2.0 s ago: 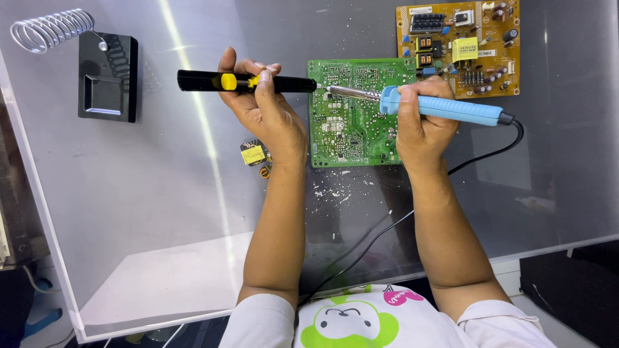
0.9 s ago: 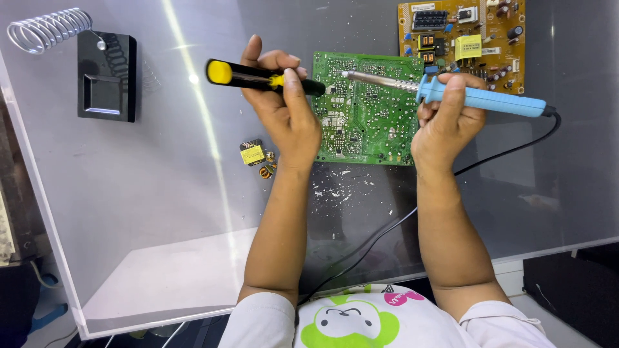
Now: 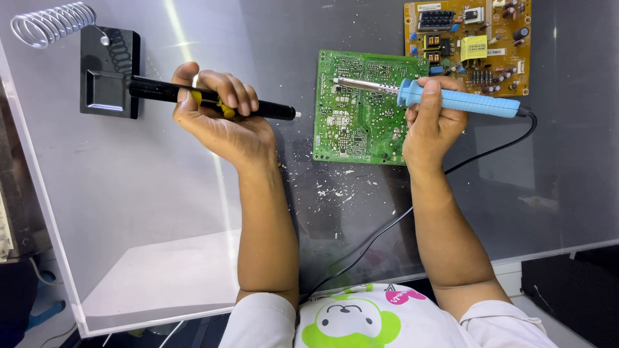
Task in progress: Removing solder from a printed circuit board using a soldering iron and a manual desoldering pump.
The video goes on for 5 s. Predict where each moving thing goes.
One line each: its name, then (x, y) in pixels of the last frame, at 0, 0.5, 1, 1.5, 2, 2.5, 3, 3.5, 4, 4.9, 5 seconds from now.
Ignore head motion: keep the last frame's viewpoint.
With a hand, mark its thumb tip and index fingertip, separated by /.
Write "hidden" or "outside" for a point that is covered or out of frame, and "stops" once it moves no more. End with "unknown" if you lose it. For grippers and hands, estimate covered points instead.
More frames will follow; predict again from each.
black and yellow desoldering pump: (213, 100) (225, 88) (235, 84) (236, 84) (239, 82) (245, 80) (247, 79) (243, 78) (264, 76) (224, 99) (225, 100)
blue-handled soldering iron: (430, 96) (431, 96) (432, 96) (432, 96) (429, 97) (432, 98) (429, 98) (424, 113) (434, 113) (443, 116) (440, 118)
left hand: (187, 92)/(198, 72) (210, 84)/(212, 60) (230, 77)/(222, 56) (238, 79)/(223, 55) (247, 78)/(225, 53) (255, 76)/(234, 51) (265, 73)/(237, 49) (257, 68)/(228, 45) (285, 67)/(255, 41) (208, 88)/(202, 53) (203, 91)/(207, 58)
right hand: (434, 84)/(423, 88) (435, 84)/(422, 87) (437, 84)/(424, 88) (435, 84)/(424, 89) (432, 87)/(423, 92) (439, 87)/(425, 92) (435, 86)/(422, 92) (424, 103)/(418, 106) (439, 103)/(429, 105) (455, 105)/(441, 112) (450, 107)/(438, 113)

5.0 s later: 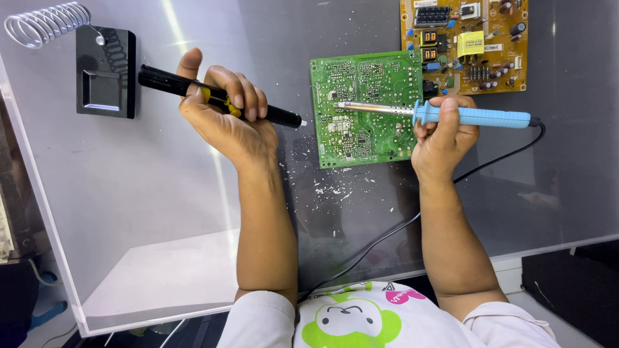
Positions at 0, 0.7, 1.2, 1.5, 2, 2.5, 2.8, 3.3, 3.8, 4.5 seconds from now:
black and yellow desoldering pump: (221, 98) (238, 91) (244, 90) (249, 91) (256, 91) (262, 92) (291, 75) (248, 91) (223, 99) (235, 90)
blue-handled soldering iron: (437, 114) (431, 118) (431, 112) (431, 110) (431, 106) (432, 110) (454, 107) (441, 111) (437, 114) (436, 112)
left hand: (199, 89)/(202, 56) (213, 81)/(236, 59) (221, 81)/(246, 60) (231, 81)/(251, 62) (242, 81)/(260, 65) (249, 82)/(265, 65) (318, 74)/(299, 43) (185, 117)/(281, 104) (215, 91)/(211, 63) (227, 73)/(233, 59)
right hand: (447, 103)/(435, 109) (439, 106)/(426, 113) (434, 98)/(423, 107) (434, 94)/(422, 104) (434, 89)/(424, 102) (432, 94)/(423, 102) (465, 91)/(449, 99) (450, 95)/(437, 105) (441, 97)/(431, 107) (438, 96)/(427, 105)

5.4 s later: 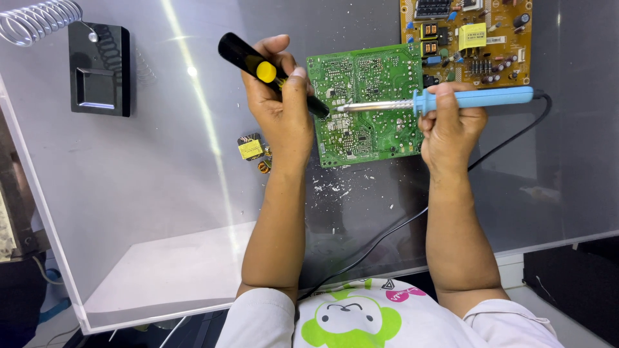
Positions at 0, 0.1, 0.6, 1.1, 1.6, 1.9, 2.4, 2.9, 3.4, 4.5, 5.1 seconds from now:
black and yellow desoldering pump: (275, 78) (277, 76) (288, 64) (240, 55) (227, 96) (233, 93) (302, 81) (311, 75) (337, 73) (375, 88) (259, 98)
blue-handled soldering iron: (439, 102) (451, 98) (494, 100) (478, 107) (499, 110) (503, 113) (494, 116) (492, 115) (488, 111) (502, 110) (465, 88)
left hand: (299, 71)/(283, 44) (303, 74)/(289, 43) (314, 67)/(274, 32) (253, 57)/(244, 24) (193, 81)/(245, 99) (220, 83)/(219, 53) (313, 75)/(305, 47) (332, 82)/(323, 45) (359, 82)/(348, 37) (395, 98)/(394, 63) (213, 85)/(273, 109)
right hand: (441, 85)/(433, 95) (457, 82)/(446, 91) (518, 85)/(497, 95) (500, 93)/(480, 102) (524, 97)/(499, 108) (535, 97)/(504, 110) (513, 96)/(487, 113) (511, 93)/(487, 112) (504, 88)/(482, 108) (527, 91)/(503, 106) (504, 90)/(479, 81)

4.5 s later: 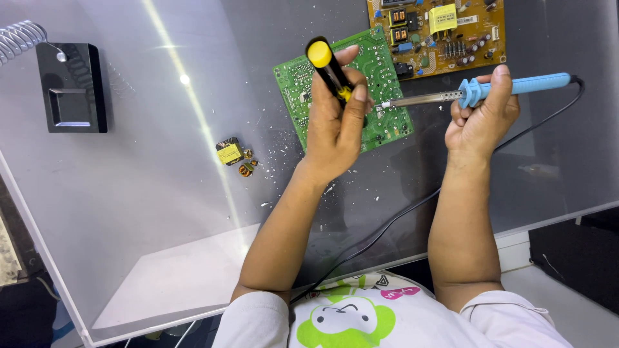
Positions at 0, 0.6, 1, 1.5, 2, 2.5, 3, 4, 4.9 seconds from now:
black and yellow desoldering pump: (339, 82) (215, 105) (221, 102) (251, 98) (251, 97) (268, 72) (270, 84) (307, 90) (202, 120)
blue-handled soldering iron: (479, 92) (438, 73) (420, 86) (454, 106) (452, 106) (454, 104) (452, 102) (461, 96) (459, 93)
green circuit board: (343, 99) (338, 101) (325, 100) stops
left hand: (360, 91)/(355, 55) (164, 96)/(231, 114) (199, 97)/(224, 88) (234, 88)/(266, 84) (232, 86)/(267, 84) (292, 74)/(278, 45) (303, 82)/(243, 40) (333, 92)/(304, 52) (186, 114)/(202, 109)
right hand: (501, 70)/(480, 87) (475, 71)/(452, 64) (455, 80)/(431, 78) (480, 85)/(452, 102) (476, 86)/(448, 101) (469, 82)/(446, 101) (464, 81)/(445, 97) (486, 75)/(462, 92) (490, 76)/(461, 86)

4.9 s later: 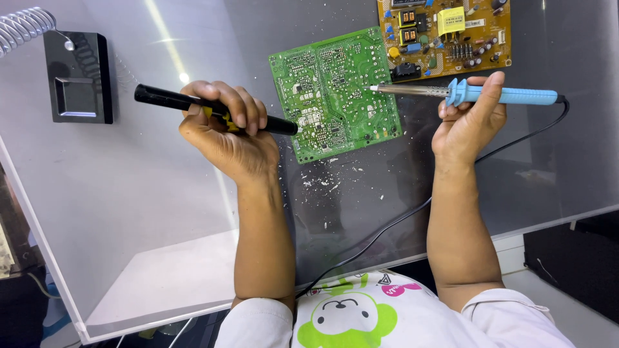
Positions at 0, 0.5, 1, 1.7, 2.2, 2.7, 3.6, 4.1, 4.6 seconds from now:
black and yellow desoldering pump: (217, 110) (244, 98) (235, 96) (247, 100) (249, 101) (248, 102) (242, 92) (223, 81) (216, 81)
blue-handled soldering iron: (466, 94) (448, 94) (472, 92) (452, 97) (455, 98) (469, 100) (446, 58) (449, 68) (433, 73)
left hand: (201, 104)/(217, 100) (234, 90)/(248, 82) (237, 84)/(238, 75) (265, 84)/(255, 75) (268, 84)/(256, 75) (267, 90)/(256, 80) (267, 86)/(246, 65) (240, 70)/(200, 47) (228, 72)/(177, 53)
right hand: (498, 78)/(469, 88) (471, 81)/(450, 82) (499, 75)/(476, 83) (482, 80)/(458, 89) (480, 78)/(457, 89) (505, 75)/(476, 108) (471, 27)/(445, 54) (474, 44)/(449, 65) (459, 49)/(435, 67)

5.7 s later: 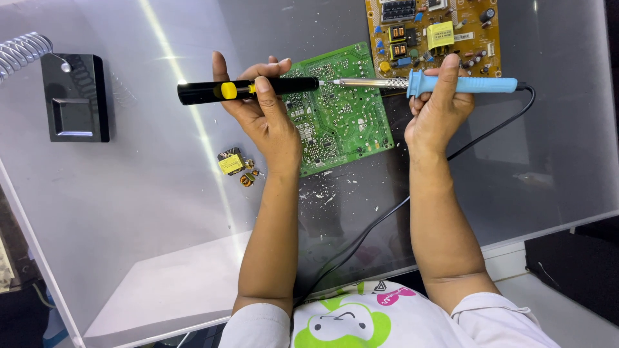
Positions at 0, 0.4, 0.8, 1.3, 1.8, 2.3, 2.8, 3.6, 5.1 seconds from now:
black and yellow desoldering pump: (250, 89) (257, 89) (207, 120) (199, 124) (206, 112) (222, 102) (240, 96) (265, 93) (209, 103)
left hand: (258, 83)/(215, 61) (269, 84)/(228, 58) (147, 169)/(234, 127) (163, 126)/(188, 97) (172, 118)/(200, 99) (206, 108)/(215, 84) (245, 98)/(229, 75) (288, 86)/(264, 64) (205, 98)/(202, 85)
right hand: (454, 61)/(428, 81) (455, 61)/(429, 83) (452, 64)/(428, 85) (453, 64)/(429, 84) (453, 63)/(428, 83) (448, 60)/(428, 82) (441, 61)/(429, 78) (464, 62)/(441, 74) (450, 62)/(434, 81)

